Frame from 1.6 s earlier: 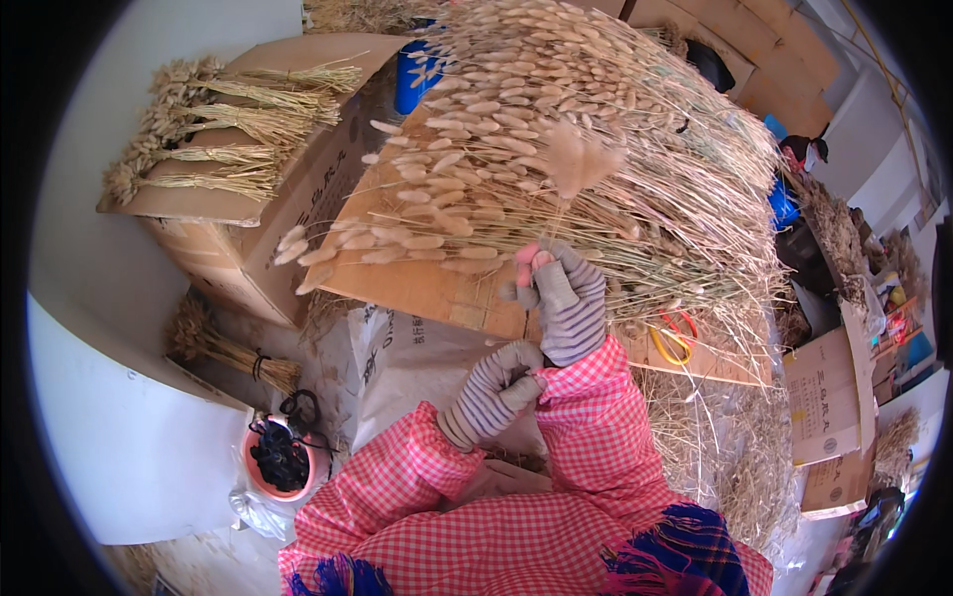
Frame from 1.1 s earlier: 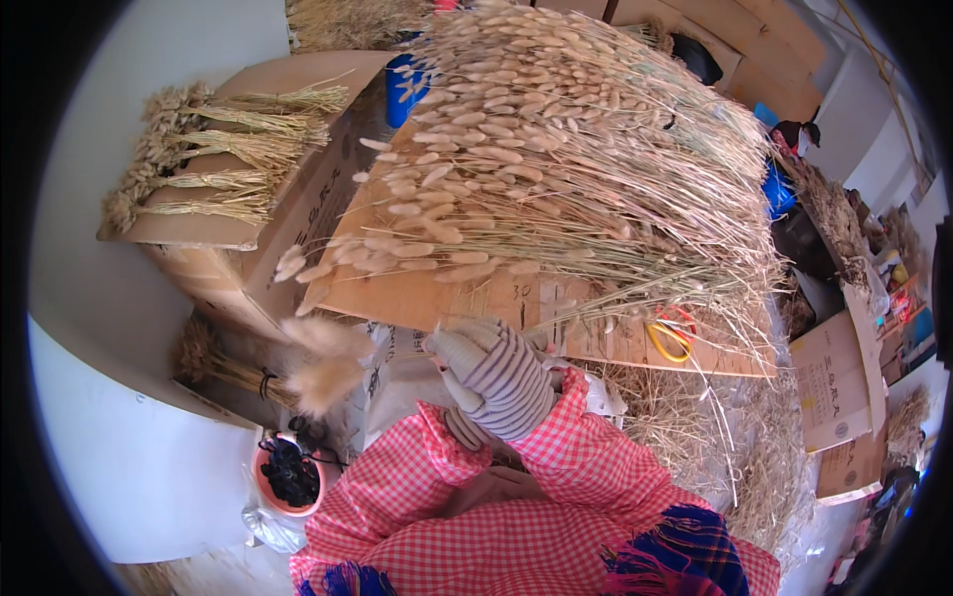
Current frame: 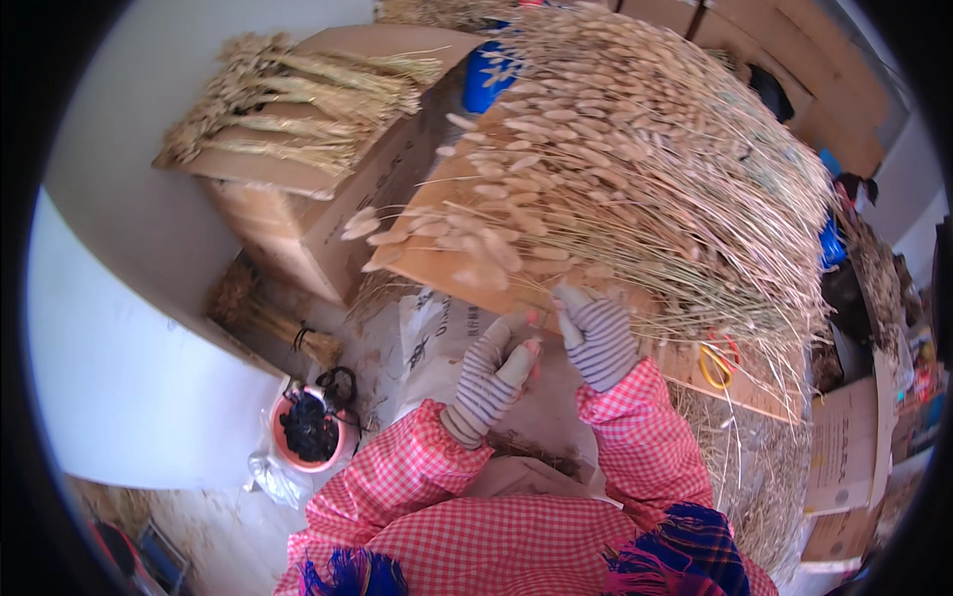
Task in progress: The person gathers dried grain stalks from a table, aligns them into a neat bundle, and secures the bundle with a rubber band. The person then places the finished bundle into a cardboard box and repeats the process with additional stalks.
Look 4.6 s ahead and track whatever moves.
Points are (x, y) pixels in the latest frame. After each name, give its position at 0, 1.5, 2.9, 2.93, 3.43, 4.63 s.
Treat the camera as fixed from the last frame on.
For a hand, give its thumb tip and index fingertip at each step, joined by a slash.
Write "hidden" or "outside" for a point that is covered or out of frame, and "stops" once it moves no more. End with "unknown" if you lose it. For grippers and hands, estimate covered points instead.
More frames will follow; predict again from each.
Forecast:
small bunch of dried bunny-tail stalks: (548, 295) (510, 344) (475, 321) (478, 324) (483, 322) (475, 326)
left hand: (536, 346)/(539, 322) (528, 325)/(534, 324) (429, 311)/(435, 312) (431, 313)/(437, 314) (453, 316)/(458, 313) (479, 331)/(479, 313)
right hand: (554, 315)/(553, 296) (513, 421)/(501, 411) (609, 340)/(608, 317) (615, 339)/(614, 316) (581, 256)/(579, 241) (462, 337)/(464, 314)

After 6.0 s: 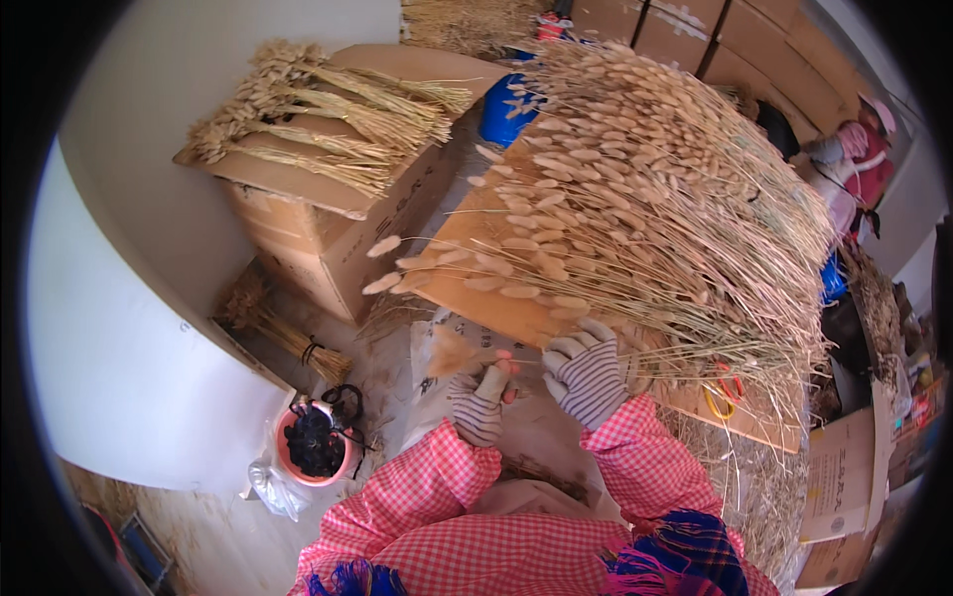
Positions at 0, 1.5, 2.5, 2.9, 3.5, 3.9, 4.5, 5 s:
small bunch of dried bunny-tail stalks: (518, 361) (516, 361) (508, 345) (504, 347) (502, 350) (506, 358) (496, 352) (497, 352)
left hand: (496, 359)/(502, 354) (494, 358)/(495, 355) (490, 345)/(489, 342) (491, 343)/(491, 342) (492, 362)/(495, 352) (486, 358)/(487, 352) (466, 346)/(468, 346) (471, 348)/(474, 354)
right hand: (548, 378)/(548, 361) (599, 306)/(603, 295) (573, 300)/(570, 289) (569, 298)/(570, 283) (490, 356)/(485, 337) (556, 338)/(557, 314) (636, 291)/(640, 279) (725, 209)/(723, 192)

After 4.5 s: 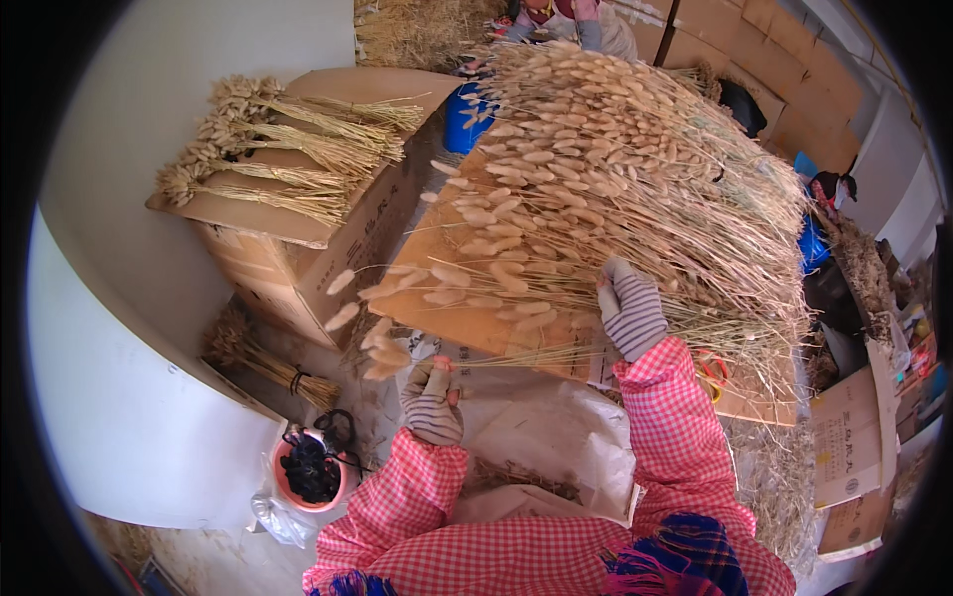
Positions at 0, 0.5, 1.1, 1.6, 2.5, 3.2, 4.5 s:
left hand: (437, 361)/(440, 360) (442, 362)/(447, 367) (439, 360)/(442, 359) (445, 356)/(448, 355) (458, 359)/(462, 354) (456, 365)/(457, 361) (463, 361)/(465, 357)
right hand: (601, 287)/(603, 275) (682, 192)/(678, 176) (574, 297)/(570, 283) (516, 308)/(511, 299) (496, 356)/(486, 345) (601, 272)/(603, 255) (504, 362)/(494, 350)

